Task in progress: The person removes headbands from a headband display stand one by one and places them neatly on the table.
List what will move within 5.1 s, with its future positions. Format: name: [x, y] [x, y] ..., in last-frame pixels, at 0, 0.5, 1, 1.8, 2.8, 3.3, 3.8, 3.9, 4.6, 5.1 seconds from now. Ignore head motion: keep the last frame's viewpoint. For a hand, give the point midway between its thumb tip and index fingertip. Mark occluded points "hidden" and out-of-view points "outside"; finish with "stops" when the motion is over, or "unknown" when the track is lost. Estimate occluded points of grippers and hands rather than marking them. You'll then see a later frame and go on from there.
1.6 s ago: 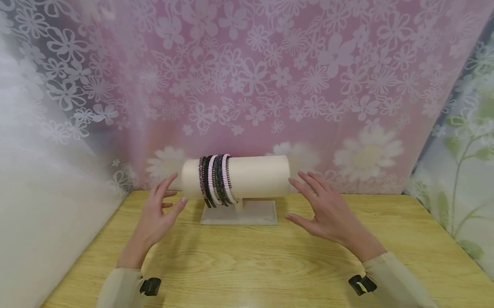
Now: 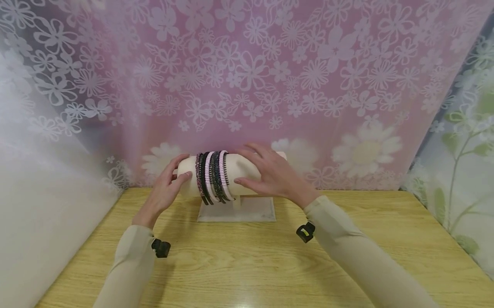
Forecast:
pink toothed headband: [223, 174] [223, 174] [222, 173] [226, 173] [229, 173] [235, 173] [239, 173] [241, 173] [247, 173] [251, 173]
right hand: [240, 166] [229, 164] [225, 166] [230, 170] [233, 168] [239, 168] [243, 168] [244, 168] [250, 169] [255, 168]

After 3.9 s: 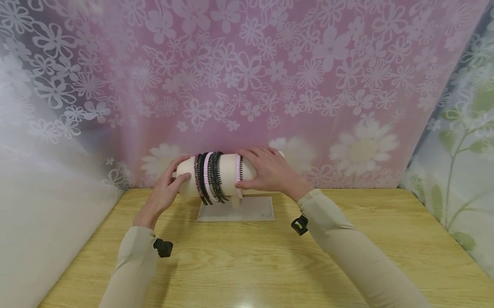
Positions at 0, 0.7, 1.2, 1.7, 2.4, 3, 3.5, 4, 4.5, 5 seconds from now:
pink toothed headband: [239, 173] [245, 172] [249, 172] [255, 171] [260, 171] [260, 172] [260, 172] [260, 171] [261, 171] [265, 171]
right hand: [242, 168] [248, 168] [253, 168] [258, 168] [263, 168] [263, 168] [263, 168] [263, 168] [264, 168] [268, 168]

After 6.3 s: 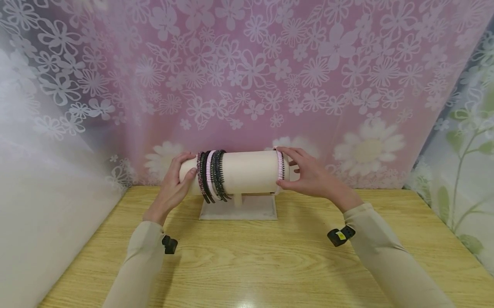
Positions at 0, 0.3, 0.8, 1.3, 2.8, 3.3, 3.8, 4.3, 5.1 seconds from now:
pink toothed headband: [280, 169] [281, 168] [283, 168] [287, 167] [324, 178] [340, 185] [352, 191] [365, 198] [380, 206]
right hand: [283, 166] [283, 166] [284, 166] [289, 169] [330, 182] [345, 191] [356, 198] [368, 205] [381, 215]

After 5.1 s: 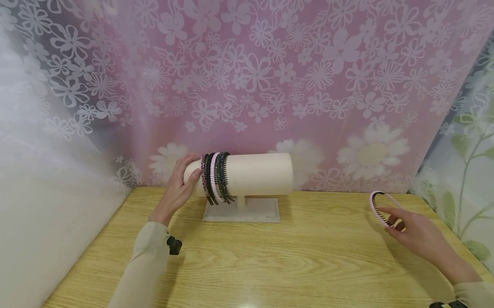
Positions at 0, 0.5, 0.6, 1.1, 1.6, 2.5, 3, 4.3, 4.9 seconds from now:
pink toothed headband: [384, 210] [394, 212] [396, 212] [402, 214] [407, 215] [404, 213] [403, 212] [409, 212] [409, 212]
right hand: [385, 219] [391, 222] [393, 222] [398, 224] [402, 225] [404, 224] [397, 218] [329, 178] [285, 169]

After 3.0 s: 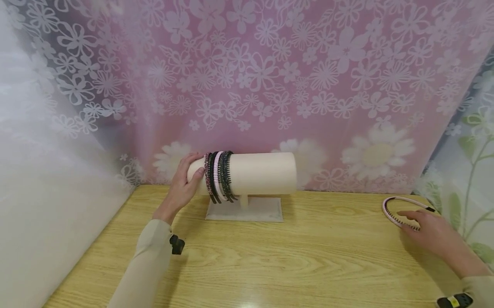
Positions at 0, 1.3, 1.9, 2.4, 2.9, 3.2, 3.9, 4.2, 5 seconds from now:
right hand: [402, 219] [333, 178] [289, 168] [255, 166] [240, 165] [233, 168] [230, 171] [232, 170] [236, 171]

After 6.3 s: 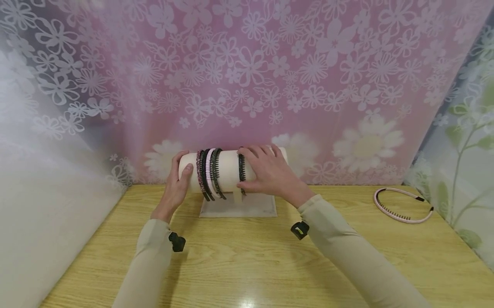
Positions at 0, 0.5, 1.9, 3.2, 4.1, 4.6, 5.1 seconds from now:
black toothed headband: [242, 171] [248, 171] [254, 170] [263, 169] [270, 168] [274, 168] [276, 168]
right hand: [243, 168] [249, 168] [256, 167] [264, 166] [271, 166] [275, 166] [278, 165]

